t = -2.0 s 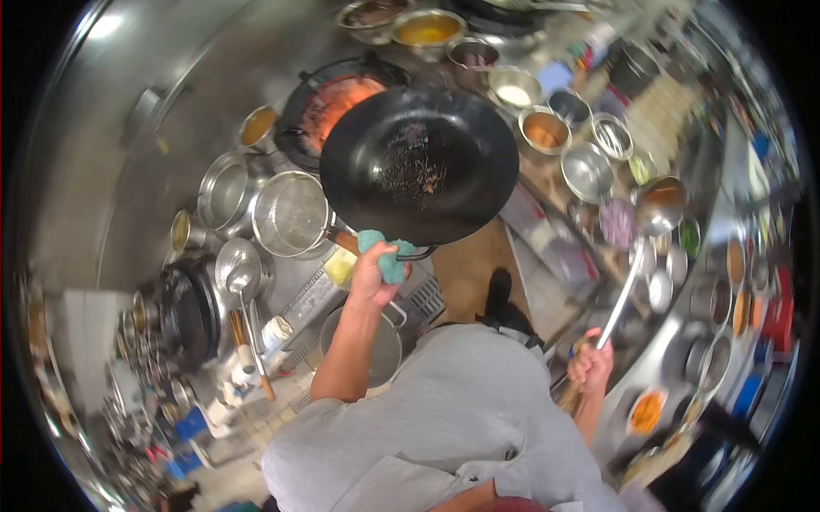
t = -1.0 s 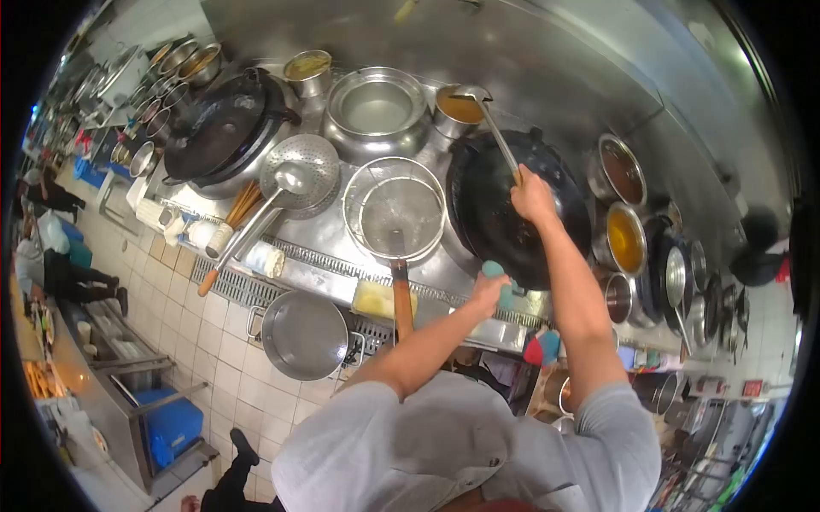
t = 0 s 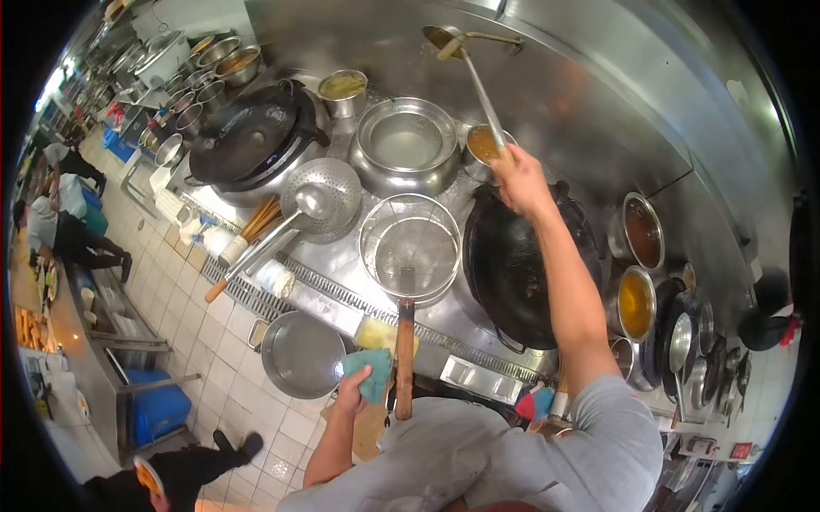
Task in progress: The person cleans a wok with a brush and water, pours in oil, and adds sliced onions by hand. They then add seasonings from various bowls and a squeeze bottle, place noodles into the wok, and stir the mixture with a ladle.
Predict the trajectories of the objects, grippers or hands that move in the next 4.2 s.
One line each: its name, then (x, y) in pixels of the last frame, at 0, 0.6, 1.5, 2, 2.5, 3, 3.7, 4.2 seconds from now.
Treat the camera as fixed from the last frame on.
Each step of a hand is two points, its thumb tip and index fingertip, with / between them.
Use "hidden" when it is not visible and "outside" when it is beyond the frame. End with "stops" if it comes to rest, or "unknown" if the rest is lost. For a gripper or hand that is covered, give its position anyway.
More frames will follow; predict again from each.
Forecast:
long steel ladle: (477, 83) (436, 165) (457, 156) (427, 184) (531, 293) (598, 356) (477, 193) (400, 166)
teal cloth: (369, 372) (362, 379) (376, 369) (380, 381) (465, 359) (501, 345) (388, 372) (327, 372)
swivel faucet spout: (466, 37) (491, 71) stops
left hand: (368, 368)/(374, 360) (358, 373)/(368, 365) (376, 365)/(388, 356) (374, 374)/(397, 365) (465, 334)/(480, 350) (510, 336)/(510, 336) (394, 366)/(395, 352) (326, 365)/(337, 364)
right hand: (495, 165)/(496, 152) (444, 201)/(444, 209) (487, 224)/(495, 216) (458, 207)/(450, 212) (570, 369)/(552, 363) (582, 437)/(587, 425) (475, 265)/(481, 255) (398, 164)/(401, 168)

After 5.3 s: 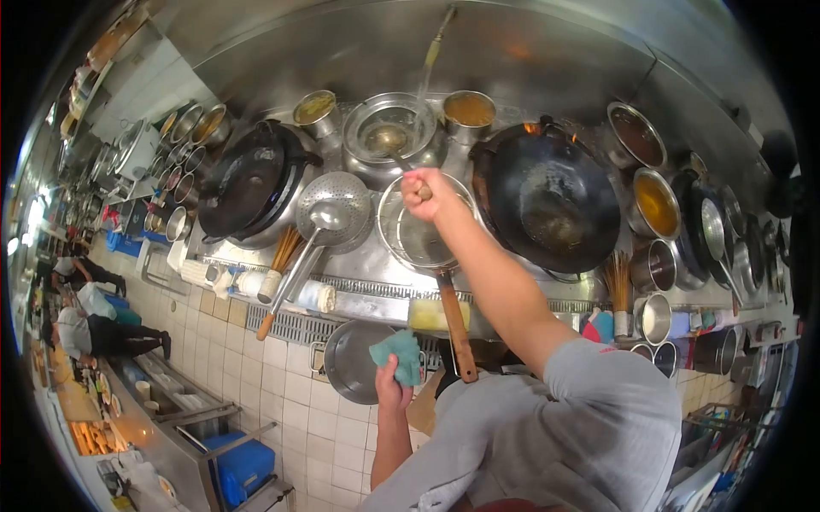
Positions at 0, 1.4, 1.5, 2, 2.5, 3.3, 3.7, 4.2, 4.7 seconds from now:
long steel ladle: (402, 163) (611, 275) (594, 273) (535, 254) (537, 248) (555, 245) (563, 241) (562, 238) (552, 239)
teal cloth: (398, 356) (580, 298) (556, 295) (497, 267) (508, 270) (517, 270) (534, 271) (544, 284) (544, 299)
bamboo wok brush: (619, 291) (622, 289) (625, 290) (564, 210) (554, 198) (572, 184) (560, 210) (577, 204) (566, 224)
left hand: (391, 356)/(399, 344) (557, 288)/(595, 284) (531, 286)/(571, 283) (473, 251)/(509, 261) (496, 254)/(520, 260) (495, 259)/(527, 260) (525, 260)/(541, 261) (550, 276)/(546, 270) (560, 305)/(543, 277)
right hand: (406, 174)/(417, 176) (612, 322)/(629, 304) (617, 320)/(631, 304) (582, 229)/(582, 220) (575, 221)/(577, 217) (588, 206)/(586, 193) (580, 227)/(578, 222) (595, 221)/(596, 211) (588, 246)/(586, 236)

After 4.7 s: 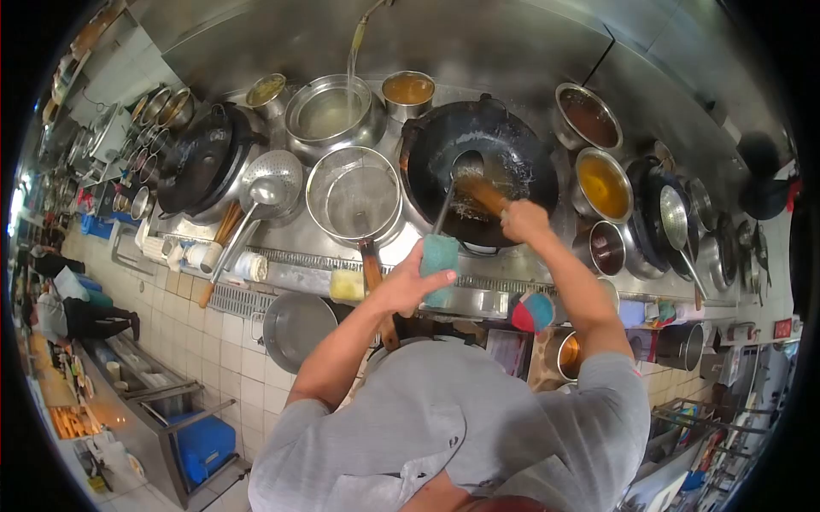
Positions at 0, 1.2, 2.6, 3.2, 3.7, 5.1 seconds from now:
long steel ladle: (447, 206) (437, 214) (354, 208) (358, 238) (359, 239) (372, 237)
teal cloth: (438, 268) (425, 284) (355, 283) (372, 308) (373, 311) (444, 275)
bamboo wok brush: (487, 197) (501, 163) (464, 153) (487, 149) (520, 175) (527, 166)
left hand: (451, 273)/(441, 245) (427, 309)/(428, 271) (369, 293)/(360, 275) (382, 311)/(368, 299) (384, 313)/(369, 302) (436, 250)/(450, 265)
right hand: (508, 219)/(509, 210) (519, 200)/(524, 182) (471, 172)/(474, 168) (489, 172)/(492, 166) (533, 190)/(535, 185) (538, 192)/(538, 189)

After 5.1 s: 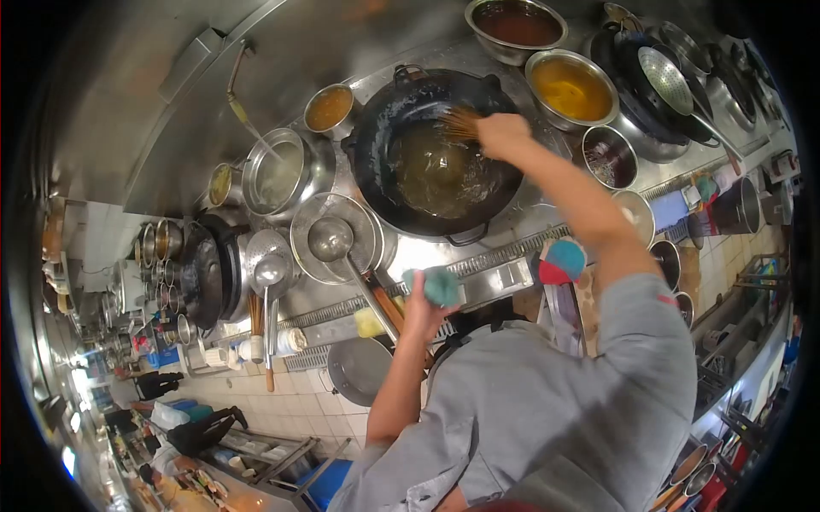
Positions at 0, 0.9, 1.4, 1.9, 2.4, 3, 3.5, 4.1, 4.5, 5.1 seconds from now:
black wok: (437, 152) (436, 165) (430, 185) (444, 156) (471, 138) (431, 177) (432, 155) stops
teal cloth: (436, 287) (430, 273) (416, 288) (431, 271) (443, 258) (406, 281) (448, 247) (453, 245) stops
bamboo wok brush: (466, 125) (581, 244) (568, 236) (548, 248) (525, 230) (546, 181) (431, 9) (440, 70) (481, 92) (474, 65)
left hand: (415, 270)/(441, 271) (434, 265)/(427, 261) (432, 283)/(406, 277) (449, 268)/(421, 259) (460, 261)/(434, 247) (419, 276)/(398, 273) (455, 238)/(440, 244) (459, 235)/(445, 241) stops
right hand: (493, 147)/(494, 141) (576, 252)/(563, 253) (555, 263)/(546, 240) (532, 271)/(525, 249) (518, 245)/(513, 219) (564, 216)/(564, 189) (468, 35)/(473, 25) (464, 94)/(475, 76) (511, 105)/(514, 91) (490, 89)/(498, 68)

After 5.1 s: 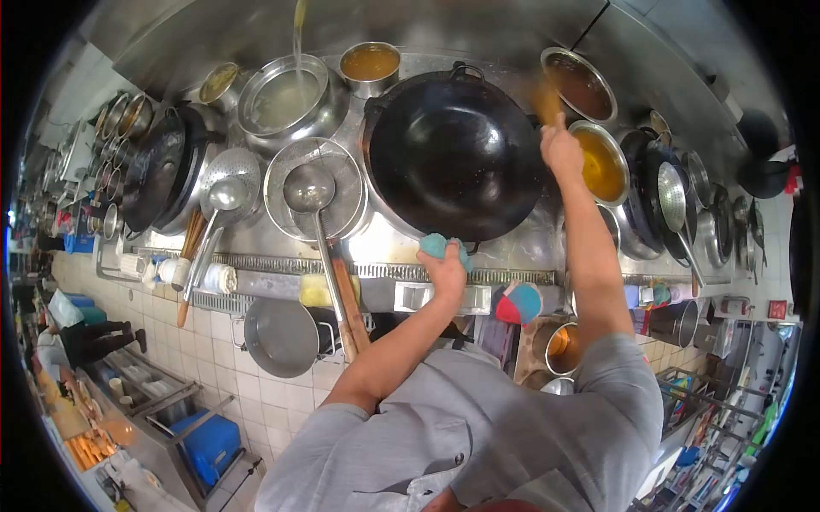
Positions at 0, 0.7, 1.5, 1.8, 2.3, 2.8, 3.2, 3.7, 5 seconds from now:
long steel ladle: (322, 243) (322, 243) (322, 243) (322, 243) (322, 243) (320, 249) (308, 129) (274, 131) (286, 145)
teal cloth: (442, 250) (447, 251) (446, 252) (389, 300) (323, 365) (313, 376) (317, 351) (324, 329) (288, 335)
bamboo wok brush: (548, 105) (548, 102) (427, 210) (607, 172) (544, 257) stops
left hand: (450, 241)/(433, 242) (457, 241)/(440, 241) (452, 242)/(434, 242) (399, 298)/(381, 286) (317, 361)/(329, 350) (297, 378)/(325, 354) (318, 350)/(319, 333) (311, 329)/(333, 319) (277, 336)/(295, 327)
right hand: (544, 131)/(558, 118) (550, 136)/(563, 126) (464, 233)/(457, 209) (601, 208)/(619, 189) (528, 284)/(539, 274) (330, 320)/(325, 327) (322, 205)/(328, 188) (250, 143)/(255, 147) (275, 210)/(278, 200)

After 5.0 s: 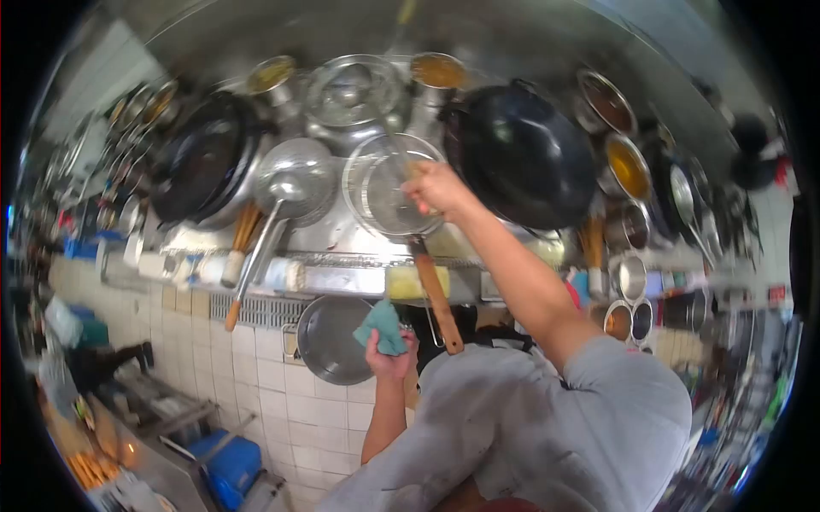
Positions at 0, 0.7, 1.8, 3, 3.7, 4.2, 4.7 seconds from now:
long steel ladle: (382, 134) (436, 229) (632, 215) (575, 210) (650, 215) (587, 237) (580, 247)
teal cloth: (382, 329) (508, 321) hidden (538, 316) (518, 315) (556, 335) (542, 366)
left hand: (370, 331)/(390, 320) (513, 333)/(514, 312) (533, 321)/(529, 308) (538, 325)/(531, 317) (525, 327)/(509, 304) (556, 349)/(555, 323) (543, 380)/(539, 357)
right hand: (405, 187)/(402, 179) (547, 297)/(544, 278) (636, 262)/(636, 253) (602, 266)/(595, 252) (641, 263)/(644, 251) (599, 283)/(598, 265) (573, 308)/(586, 296)

